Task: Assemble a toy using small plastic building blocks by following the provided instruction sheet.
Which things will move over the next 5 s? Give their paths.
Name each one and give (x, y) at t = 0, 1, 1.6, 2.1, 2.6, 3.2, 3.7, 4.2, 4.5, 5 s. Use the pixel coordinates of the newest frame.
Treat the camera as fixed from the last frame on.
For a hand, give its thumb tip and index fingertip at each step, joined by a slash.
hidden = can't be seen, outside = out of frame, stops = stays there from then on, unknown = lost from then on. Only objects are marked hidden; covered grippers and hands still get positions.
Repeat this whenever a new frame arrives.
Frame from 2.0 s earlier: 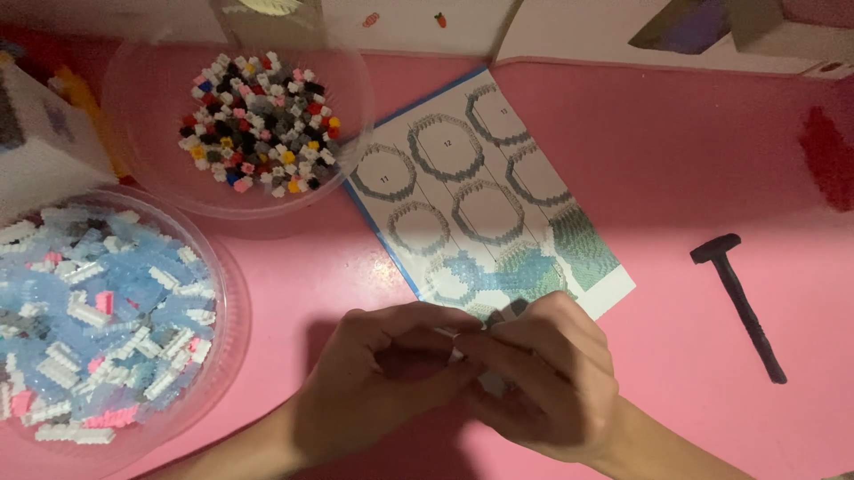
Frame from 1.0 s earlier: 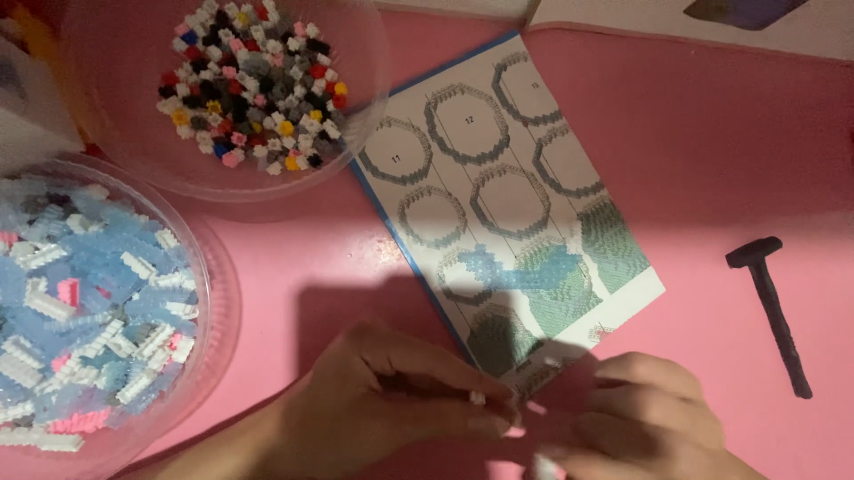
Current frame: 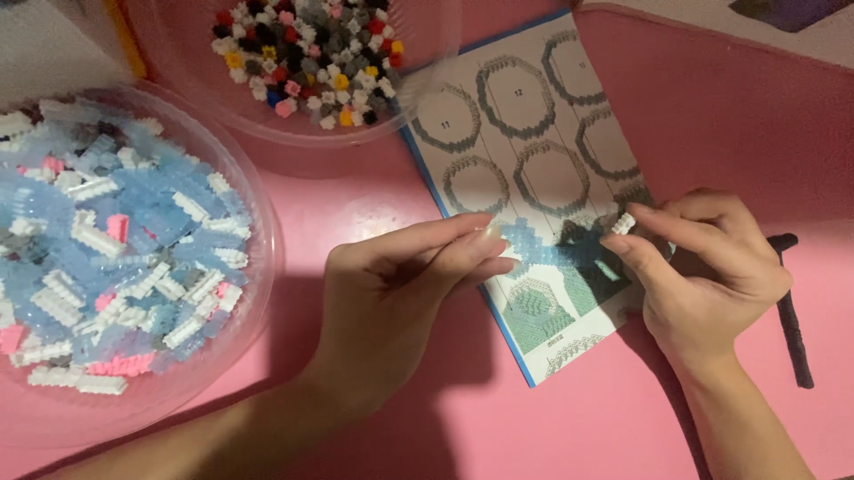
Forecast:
white block piece: (623, 224) (510, 283) (508, 286) (516, 283) (515, 280) (510, 283) (510, 281) (562, 326) (569, 344) (556, 329)
tiny white block: (491, 229) (502, 267) (509, 268) (510, 272) (511, 272) hidden hidden hidden hidden hidden
left hand: (482, 241)/(492, 222) (500, 269)/(507, 277) (504, 272)/(520, 276) (508, 268)/(516, 279) (510, 267)/(516, 279) (500, 272)/(512, 287) (498, 272)/(508, 285) (533, 340)/(540, 324) (517, 369)/(550, 328) (501, 367)/(542, 321)
right hand: (608, 233)/(644, 212) (505, 293)/(524, 269) (509, 300)/(524, 272) (520, 292)/(532, 269) (517, 292)/(531, 267) (518, 294)/(521, 271) (515, 295)/(521, 273) (563, 345)/(572, 323) (589, 368)/(602, 316) (787, 353)/(804, 345)

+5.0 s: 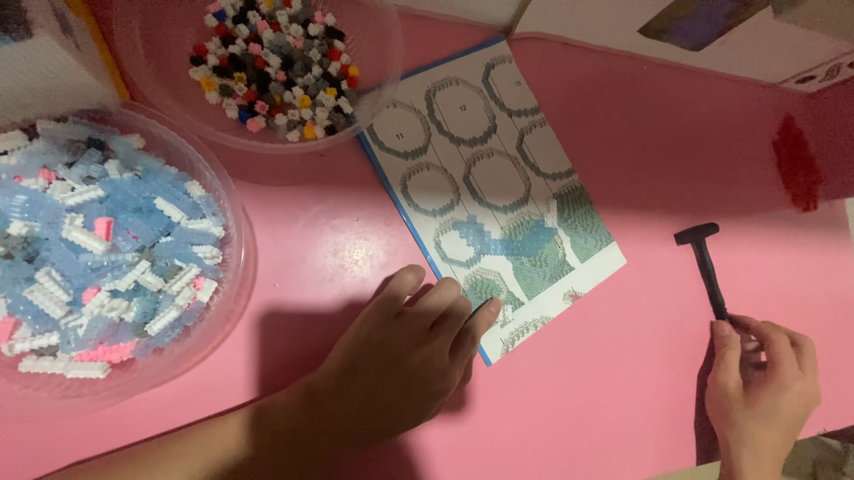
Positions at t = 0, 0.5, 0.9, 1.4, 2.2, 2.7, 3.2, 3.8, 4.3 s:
small black toy hammer: (711, 287) (582, 374) (600, 375) (574, 368) (709, 317) (743, 342) (646, 297) stops
white block piece: (508, 309) (507, 316) (507, 315) (502, 313) (511, 326) (514, 320) (462, 345) (547, 267) (606, 213)
left hand: (461, 346)/(495, 302) (462, 332)/(494, 305) (461, 322)/(487, 308) (462, 330)/(492, 306) (484, 353)/(497, 319) (519, 377)/(485, 332) (468, 362)/(469, 345) (506, 323)/(472, 229) (548, 197)/(536, 165)
right hand: (721, 327)/(734, 319) (603, 400)/(599, 409) (593, 424)/(606, 406) (609, 407)/(585, 403) (717, 354)/(723, 345) (671, 292)/(689, 273) (475, 295)/(483, 249) (509, 349)/(490, 303) (591, 231)/(615, 208)

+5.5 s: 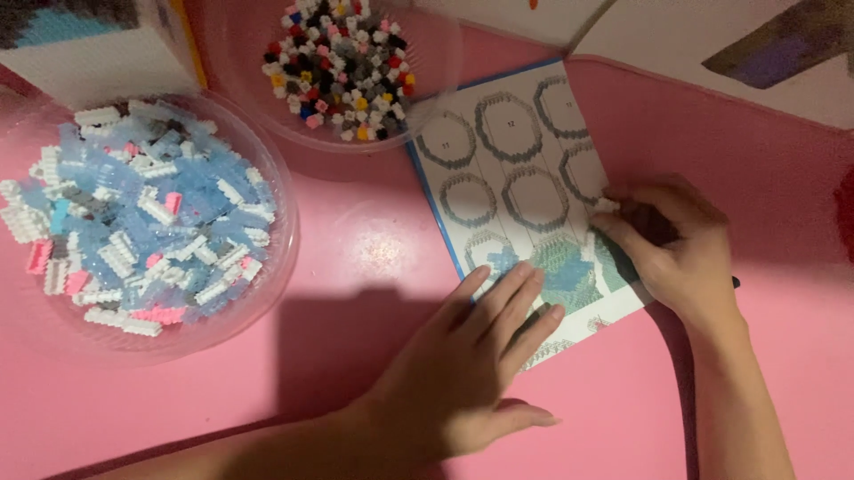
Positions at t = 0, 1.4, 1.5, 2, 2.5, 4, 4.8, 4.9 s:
curved translucent blue block assembly: (544, 277) (488, 374) (486, 377) (488, 374) (484, 371) stops
white block piece: (606, 207) (534, 294) (524, 311) (528, 325) (526, 324) (509, 311) stops
left hand: (555, 424)/(553, 306) (482, 414)/(490, 326) (477, 402)/(488, 331) (477, 356)/(493, 325) (469, 357)/(494, 321) (467, 368)/(489, 316) (474, 363)/(486, 310) (472, 371)/(484, 311)
right hand: (601, 216)/(609, 200) (535, 305)/(532, 277) (525, 321)/(523, 291) (519, 330)/(522, 305) (518, 328)/(520, 304) (509, 314)/(504, 300) (506, 304)/(534, 301) (504, 305)/(537, 301)

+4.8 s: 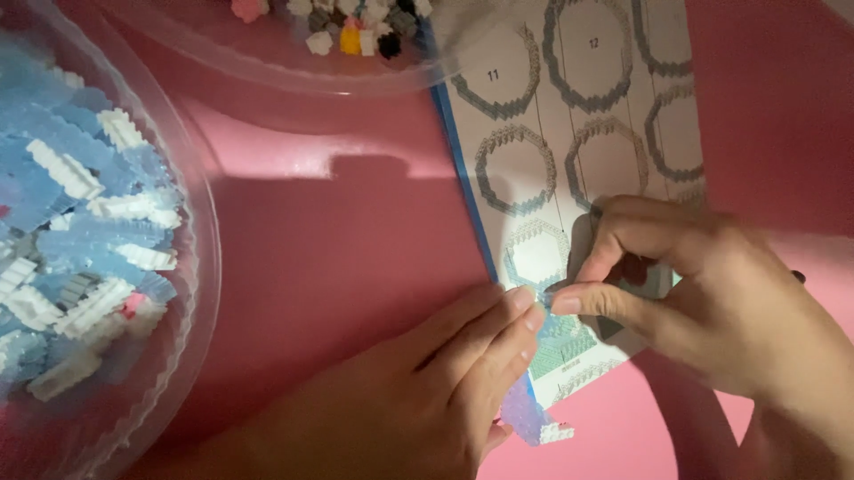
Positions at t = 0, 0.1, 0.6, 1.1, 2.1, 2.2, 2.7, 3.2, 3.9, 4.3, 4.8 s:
small black toy hammer: (798, 277) (798, 277) (778, 355) (676, 403) (808, 363) stops
curved translucent blue block assembly: (520, 397) (519, 400) (524, 413) (547, 414) (548, 467) (547, 473) (573, 417) (603, 450) (616, 471) (616, 471) (629, 450)
tiny white single-stud block: hidden hidden hidden hidden hidden hidden hidden hidden outside (690, 198) (604, 338)
left hand: (516, 399)/(539, 328) (510, 406)/(536, 329) (503, 428)/(532, 337) (523, 427)/(550, 338) outside/(563, 413) outside/(549, 426) (509, 479)/outside (542, 457)/(549, 367) (556, 439)/(520, 432) (539, 459)/(500, 423) (549, 460)/(545, 393)
right hand: (557, 309)/(597, 306) (555, 310)/(600, 306) (753, 381)/(790, 371) (686, 428)/(672, 404) (497, 478)/(549, 425) (509, 462)/(540, 432) (565, 438)/(605, 412) (622, 448)/(646, 406) outside/(399, 8) (692, 203)/(699, 222) (622, 350)/(609, 346)

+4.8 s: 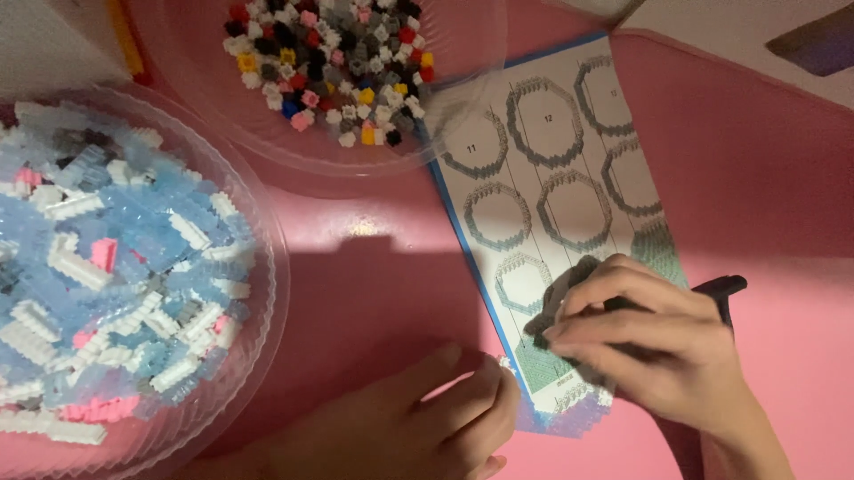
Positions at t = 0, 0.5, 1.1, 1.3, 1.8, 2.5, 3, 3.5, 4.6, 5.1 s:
curved translucent blue block assembly: (563, 420) (500, 450) (488, 443) (485, 442) (483, 442) (486, 438) (483, 440) (511, 435) (515, 432) (535, 401)
tiny white single-stud block: (548, 335) (521, 338) (488, 365) (486, 364) (478, 362) (481, 356) (486, 363) hidden hidden hidden
left hand: (510, 445)/(505, 387) (444, 440)/(488, 398) (442, 440)/(488, 392) (441, 434)/(488, 387) (434, 437)/(486, 390) (448, 420)/(475, 380) (450, 433)/(478, 405) (468, 432)/(483, 387) (478, 444)/(489, 364) unknown
right hand: (563, 343)/(553, 341) (535, 357)/(516, 331) (510, 358)/(485, 356) (511, 354)/(482, 352) (508, 367)/(480, 347) (490, 348)/(492, 349) (495, 419)/(517, 429) (528, 435)/(541, 441) (534, 424)/(546, 350) (426, 359)/(425, 303)

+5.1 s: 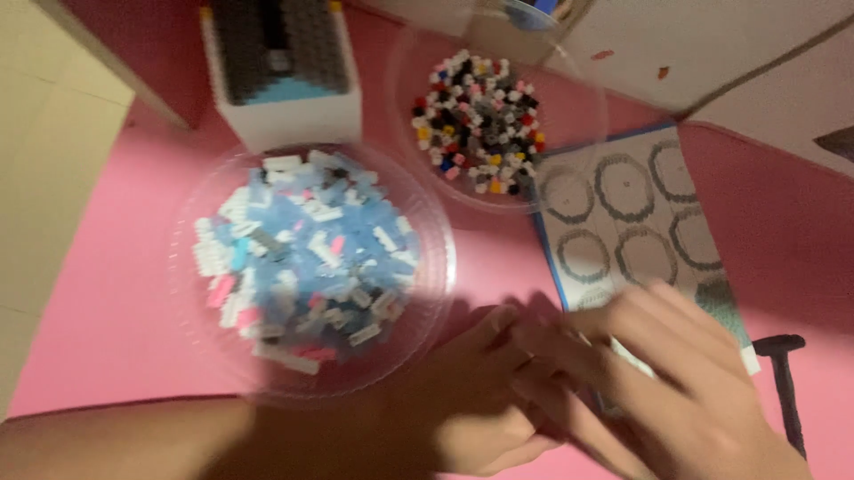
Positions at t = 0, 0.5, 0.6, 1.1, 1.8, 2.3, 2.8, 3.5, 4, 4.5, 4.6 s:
curved translucent blue block assembly: (596, 441) (619, 413) stops
short white brick: hidden hidden hidden (423, 259) (368, 295) hidden hidden hidden hidden hidden hidden
small white brick: hidden hidden hidden hidden hidden (448, 186) (364, 291) (692, 286) (660, 296) (700, 357) (659, 361)
right hand: (516, 375)/(519, 330) (397, 300)/(393, 275) (390, 300)/(399, 278) (424, 271)/(427, 265) (365, 315)/(373, 290) (467, 187)/(448, 175) (363, 315)/(379, 285) (700, 291)/(692, 290) (662, 305)/(665, 301) (684, 370)/(694, 356) (655, 381)/(654, 363)

